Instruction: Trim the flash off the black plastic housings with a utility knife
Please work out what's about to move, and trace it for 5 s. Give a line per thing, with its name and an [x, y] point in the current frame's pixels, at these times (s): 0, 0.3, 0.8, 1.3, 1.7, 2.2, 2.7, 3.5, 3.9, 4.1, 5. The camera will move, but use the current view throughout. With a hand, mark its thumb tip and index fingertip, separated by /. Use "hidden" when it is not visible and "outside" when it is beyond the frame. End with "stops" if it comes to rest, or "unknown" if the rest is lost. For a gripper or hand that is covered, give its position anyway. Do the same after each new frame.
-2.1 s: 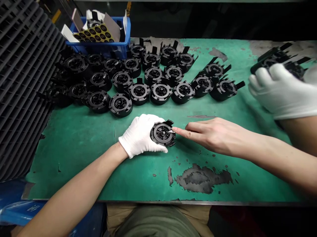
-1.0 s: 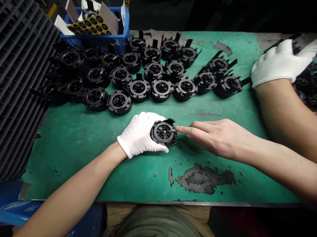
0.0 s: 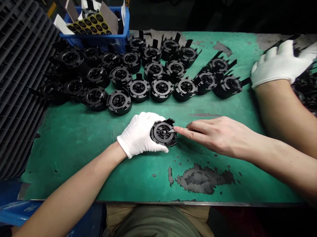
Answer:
black round plastic housing: [163, 133] [163, 133] [164, 133] [163, 133] [164, 134] [164, 133] [164, 133] [168, 135] [163, 145] [163, 143] [164, 142]
slim metal utility knife: [176, 130] [176, 131] [176, 129] [176, 132] [177, 132] [179, 127] [181, 128] [193, 134] [188, 142] [187, 135] [181, 138]
left hand: [168, 153]/[164, 122] [168, 153]/[165, 123] [167, 153]/[164, 123] [166, 152]/[164, 122] [168, 151]/[166, 123] [168, 151]/[168, 126] [169, 151]/[167, 125] [170, 147]/[168, 124] [167, 142]/[166, 120] [166, 170]/[169, 126] [164, 163]/[173, 127]
right hand: [200, 132]/[176, 127] [201, 130]/[175, 128] [199, 125]/[173, 127] [200, 132]/[176, 128] [200, 130]/[176, 128] [196, 125]/[171, 127] [195, 124]/[172, 129] [197, 141]/[190, 128] [196, 148]/[189, 140] [195, 140]/[187, 134] [201, 139]/[180, 134]

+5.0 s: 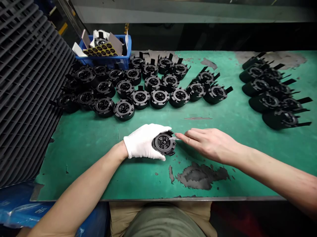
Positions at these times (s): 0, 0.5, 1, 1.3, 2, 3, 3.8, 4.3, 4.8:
black round plastic housing: [163, 143] [163, 143] [164, 143] [164, 143] [165, 143] [165, 144] [165, 144] [166, 146] [166, 149]
slim metal utility knife: [178, 138] [176, 136] [179, 136] [179, 140] [188, 151] [182, 149] [180, 148] [190, 149] [183, 149]
left hand: [165, 162]/[171, 129] [164, 162]/[171, 131] [164, 162]/[172, 131] [164, 161]/[172, 131] [169, 165]/[170, 130] [167, 161]/[171, 133] [167, 161]/[171, 133] [166, 161]/[173, 133] [163, 162]/[174, 138]
right hand: [195, 138]/[177, 134] [191, 131]/[171, 135] [194, 131]/[175, 132] [196, 140]/[178, 135] [192, 156]/[188, 149] [197, 155]/[184, 149] [197, 156]/[184, 149] [199, 154]/[189, 146] [195, 152]/[185, 146]

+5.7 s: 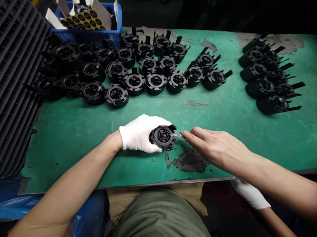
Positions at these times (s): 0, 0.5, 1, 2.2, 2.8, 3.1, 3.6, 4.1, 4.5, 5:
black round plastic housing: [162, 136] [162, 136] [163, 137] [164, 135] [165, 135] [167, 133] [166, 136] [169, 138] stops
slim metal utility knife: [180, 136] [180, 136] [179, 136] [181, 141] [180, 144] [205, 134] [186, 147] [180, 145] [180, 143] [179, 142]
left hand: [160, 149]/[172, 126] [159, 148]/[172, 127] [160, 148]/[172, 127] [164, 147]/[172, 119] [162, 148]/[174, 118] [166, 150]/[170, 119] [174, 155]/[165, 128] [177, 155]/[168, 129] [173, 148]/[168, 130] [171, 146]/[168, 129]
right hand: [201, 138]/[186, 134] [203, 139]/[183, 134] [194, 134]/[179, 132] [202, 153]/[185, 139] [198, 151]/[184, 141] [200, 141]/[197, 134] [190, 155]/[185, 142] [184, 151]/[181, 143] [186, 151]/[182, 147] [186, 150]/[182, 144]

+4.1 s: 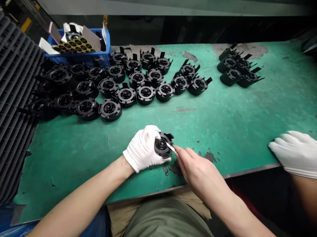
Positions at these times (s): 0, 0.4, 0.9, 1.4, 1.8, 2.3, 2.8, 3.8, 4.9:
slim metal utility knife: [174, 150] [174, 149] [172, 147] [186, 149] [184, 149] [186, 142] [180, 143] [178, 144] [187, 143]
left hand: [172, 161]/[161, 137] [168, 154]/[161, 138] [166, 152]/[161, 136] [163, 155]/[165, 126] [172, 161]/[163, 129] [166, 160]/[169, 127] [165, 159]/[170, 129] [164, 160]/[170, 131] [163, 160]/[170, 132]
right hand: [178, 156]/[175, 149] [180, 155]/[176, 152] [179, 155]/[175, 149] [193, 154]/[184, 147] [190, 156]/[180, 143] [191, 146]/[183, 136] [194, 147]/[183, 141] [194, 142]/[178, 142] [190, 146]/[179, 142]

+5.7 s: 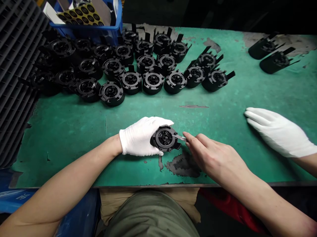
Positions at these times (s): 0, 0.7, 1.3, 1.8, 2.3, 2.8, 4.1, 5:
black round plastic housing: [165, 139] [164, 138] [165, 139] [165, 138] [165, 133] [160, 124] [164, 135] [163, 135]
slim metal utility knife: [183, 139] [183, 141] [182, 139] [180, 137] [196, 132] [193, 136] [179, 136] [178, 137]
left hand: [161, 153]/[173, 125] [161, 154]/[173, 125] [161, 154]/[173, 128] [161, 153]/[173, 125] [165, 148]/[166, 122] [166, 145]/[160, 111] [164, 153]/[168, 120] [164, 150]/[167, 121]
right hand: [193, 144]/[186, 134] [191, 144]/[183, 134] [196, 139]/[184, 136] [193, 139]/[183, 135] [198, 137]/[193, 124] [188, 137]/[188, 128] [199, 139]/[180, 132] [200, 142]/[181, 132]

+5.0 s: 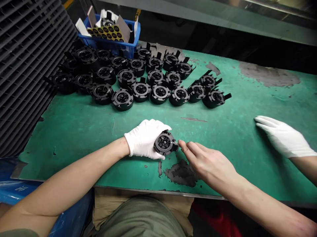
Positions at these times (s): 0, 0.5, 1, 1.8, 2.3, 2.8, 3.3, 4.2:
right hand: [199, 153]/[182, 142] [195, 148]/[181, 141] [192, 159]/[183, 146] [199, 163]/[182, 147] [201, 159]/[183, 147] [202, 162]/[181, 145] [195, 150]/[184, 142] [187, 154]/[181, 143]

